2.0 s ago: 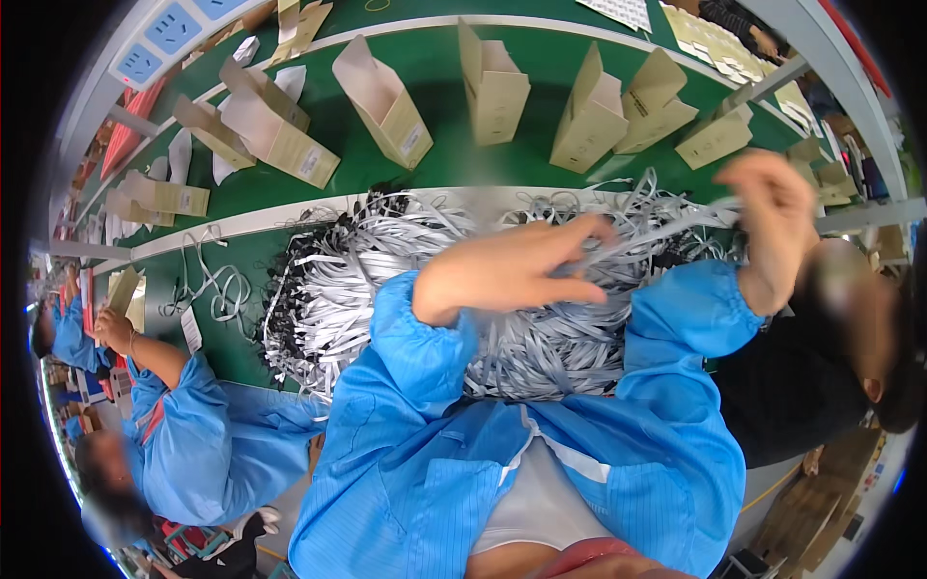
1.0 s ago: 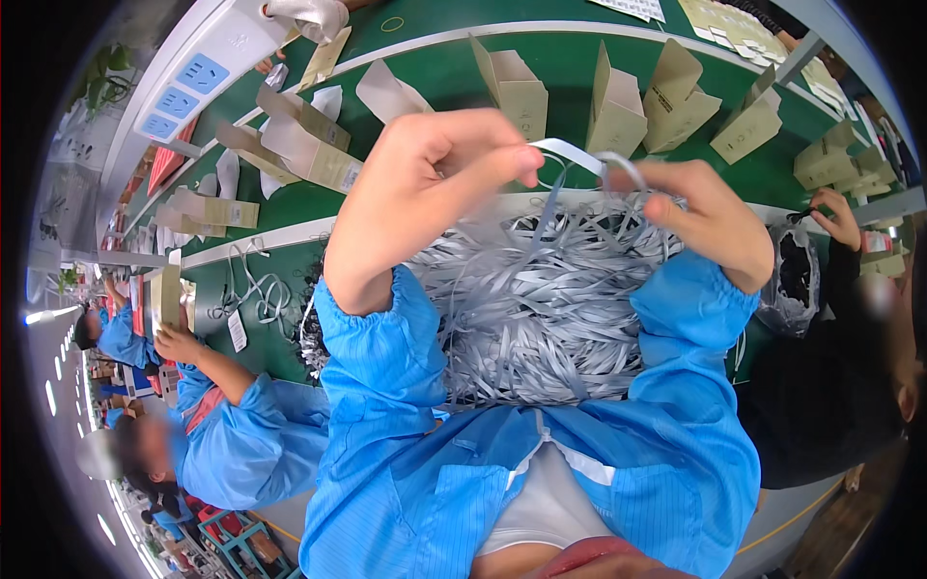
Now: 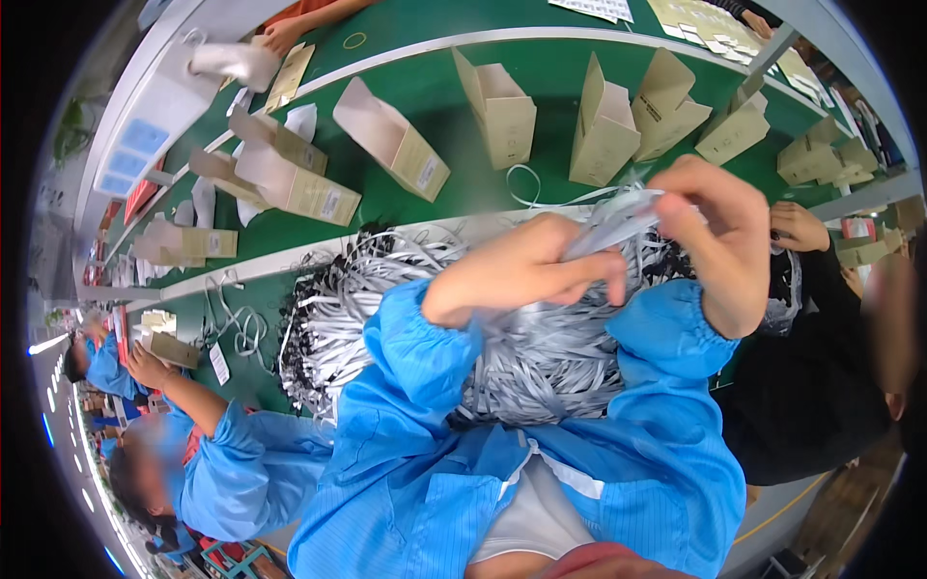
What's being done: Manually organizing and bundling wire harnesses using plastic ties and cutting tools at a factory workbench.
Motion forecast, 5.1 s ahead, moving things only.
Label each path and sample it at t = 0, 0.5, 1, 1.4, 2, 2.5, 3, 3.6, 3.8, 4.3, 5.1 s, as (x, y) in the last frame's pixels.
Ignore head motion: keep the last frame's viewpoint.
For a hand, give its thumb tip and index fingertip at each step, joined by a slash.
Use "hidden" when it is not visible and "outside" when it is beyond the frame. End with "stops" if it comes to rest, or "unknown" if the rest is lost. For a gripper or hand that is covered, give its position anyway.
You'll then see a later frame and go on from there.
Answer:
grey lanyard strap: (616, 221) (563, 236) (554, 216) (561, 226) (458, 155) (640, 154) (667, 135) hidden hidden hidden hidden
grey lanyard strap: hidden hidden hidden hidden hidden hidden hidden hidden hidden (561, 180) (583, 189)
open beige carton: (604, 130) (608, 183) (645, 152) stops
open beige carton: (497, 113) (497, 113) (497, 113) (497, 113) (497, 113) (497, 113) (576, 117) (599, 123) (617, 111) (593, 166) (593, 166)
left hand: (612, 289)/(602, 265) (537, 254)/(533, 260) (539, 236)/(537, 239) (542, 243)/(537, 260) (408, 129)/(478, 104) (534, 87)/(507, 62) (607, 150)/(526, 79) (577, 185)/(549, 138) (556, 198)/(539, 187) (547, 191)/(545, 169) (579, 289)/(595, 208)
right hand: (644, 202)/(632, 200) (639, 150)/(634, 143) (591, 216)/(564, 155) (604, 214)/(575, 194) (519, 205)/(502, 185) (671, 135)/(669, 123) (696, 128)/(698, 106) (626, 115)/(629, 99) (631, 100)/(638, 87) (533, 206)/(504, 145) (621, 173)/(607, 157)

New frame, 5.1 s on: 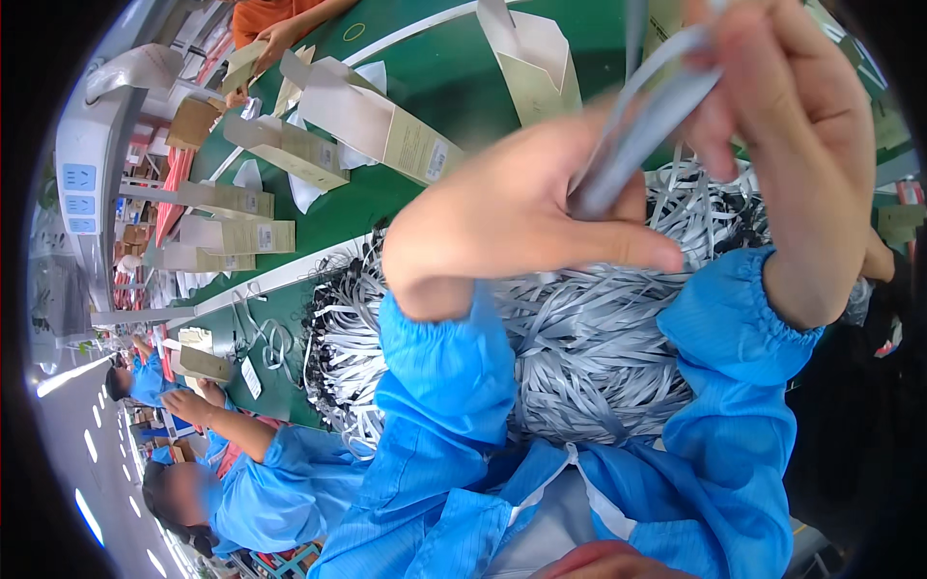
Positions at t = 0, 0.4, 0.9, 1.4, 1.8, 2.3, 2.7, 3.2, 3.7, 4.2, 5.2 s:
grey lanyard strap: (645, 123) (501, 85) (574, 121) (603, 31) hidden hidden hidden hidden hidden hidden hidden
grey lanyard strap: hidden hidden hidden hidden hidden hidden (536, 214) (516, 190) (620, 228) (783, 232) (549, 4)
left hand: (650, 286)/(660, 165) (460, 6)/outside (557, 40)/(558, 47) (627, 486)/(623, 477) (700, 537)/(672, 525) (569, 201)/(581, 190) (544, 184)/(535, 167) (424, 211)/(415, 202) (385, 264)/(382, 262) (697, 288)/(705, 272) (527, 151)/(487, 112)
right hand: (709, 71)/(677, 54) (561, 96)/(546, 64) (586, 82)/(561, 57) outside outside/(614, 2) (649, 6)/outside (591, 144)/(583, 131) (686, 213)/(715, 199) unknown

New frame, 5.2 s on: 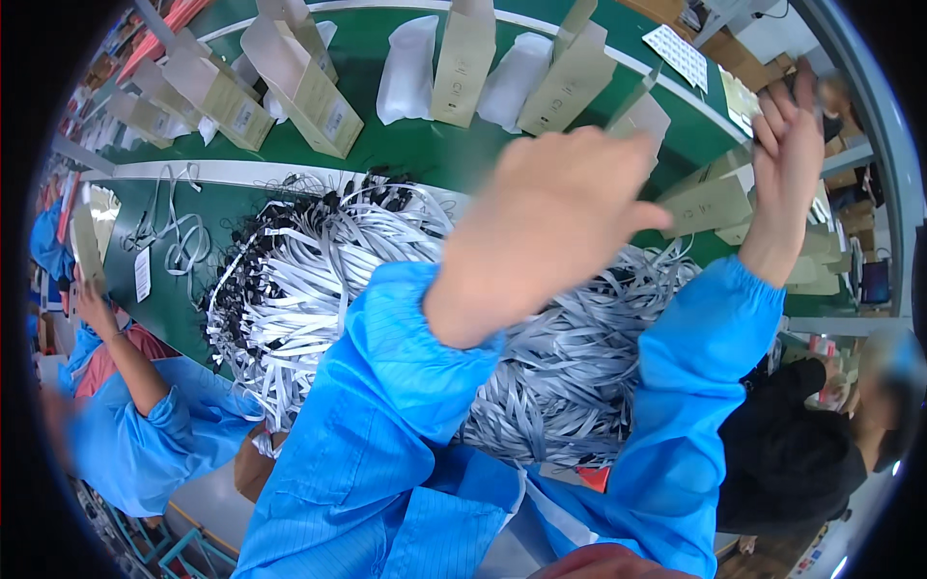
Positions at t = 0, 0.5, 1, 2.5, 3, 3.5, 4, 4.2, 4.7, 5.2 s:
grey lanyard strap: (684, 99) (636, 36) (669, 21) hidden (705, 54) (709, 62) hidden hidden hidden hidden
grey lanyard strap: hidden hidden hidden hidden hidden hidden hidden hidden (787, 248) (702, 159)
left hand: (646, 206)/(637, 157) (581, 175)/(551, 158) (576, 171)/(545, 152) (696, 105)/(604, 2) (710, 117)/(641, 3) (697, 140)/(643, 27) (609, 217)/(607, 170) (626, 251)/(624, 201) (701, 216)/(700, 247) (711, 80)/(712, 100)
right hand: (810, 77)/(778, 55) (625, 9)/(609, 7) (642, 42)/(630, 30) unknown

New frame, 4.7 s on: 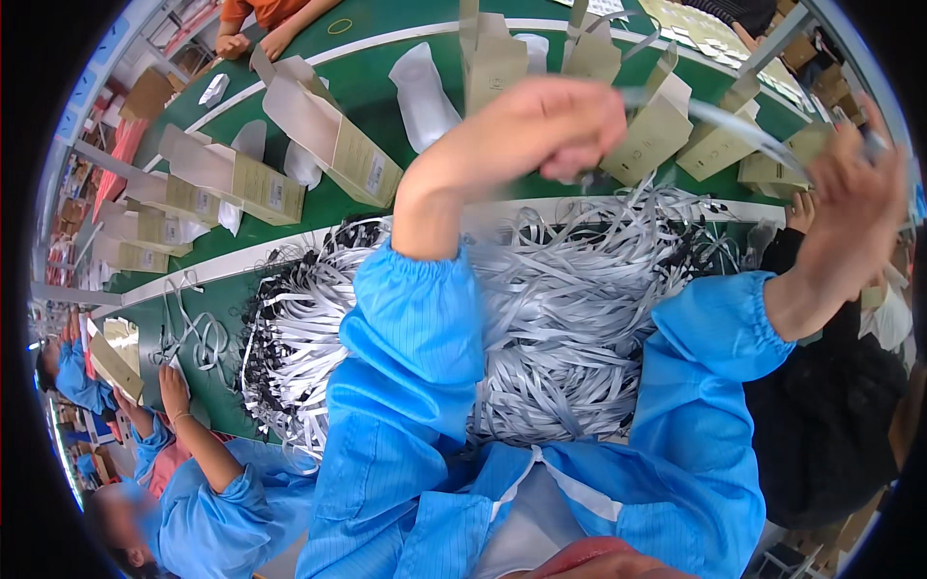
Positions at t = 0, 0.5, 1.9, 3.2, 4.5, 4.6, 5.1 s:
grey lanyard strap: (717, 119) (589, 79) (647, 151) (646, 130) (688, 79) (705, 51) hidden
left hand: (607, 132)/(632, 163) (539, 2)/(572, 19) (656, 155)/(646, 152) (698, 182)/(672, 124) (607, 134)/(591, 114) (579, 152)/(576, 128) (562, 181)/(562, 164)
right hand: (868, 149)/(827, 85) (585, 104)/(587, 107) (668, 111)/(653, 94) (694, 111)/(668, 104) (722, 71)/(717, 56) (739, 45)/(735, 30) (644, 32)/(635, 25)

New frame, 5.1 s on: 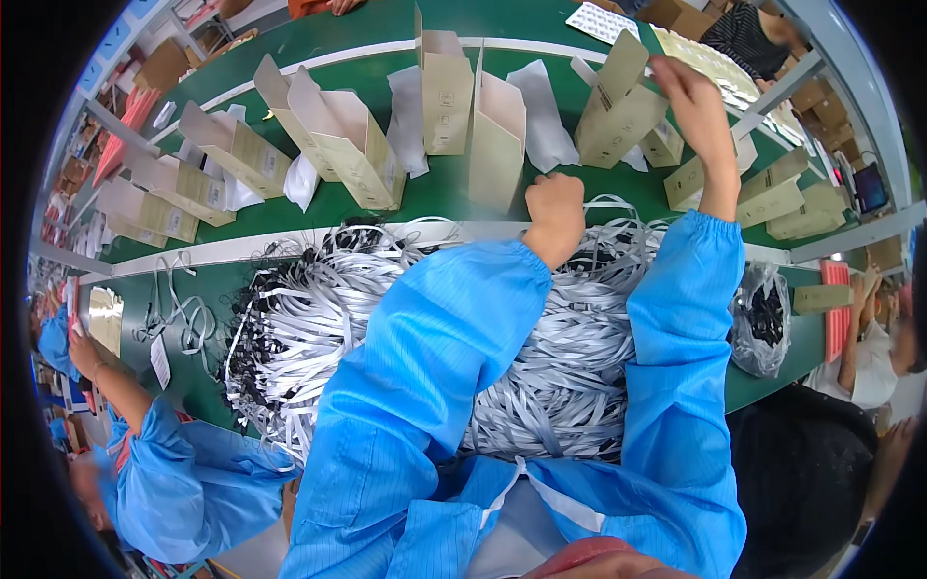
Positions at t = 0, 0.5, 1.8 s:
grey lanyard strap: hidden (683, 177) (620, 128)
left hand: (562, 208)/(564, 191) (668, 160)/(668, 128) (557, 18)/(606, 71)
right hand: (660, 72)/(652, 64) (616, 214)/(575, 161) (621, 143)/(621, 75)

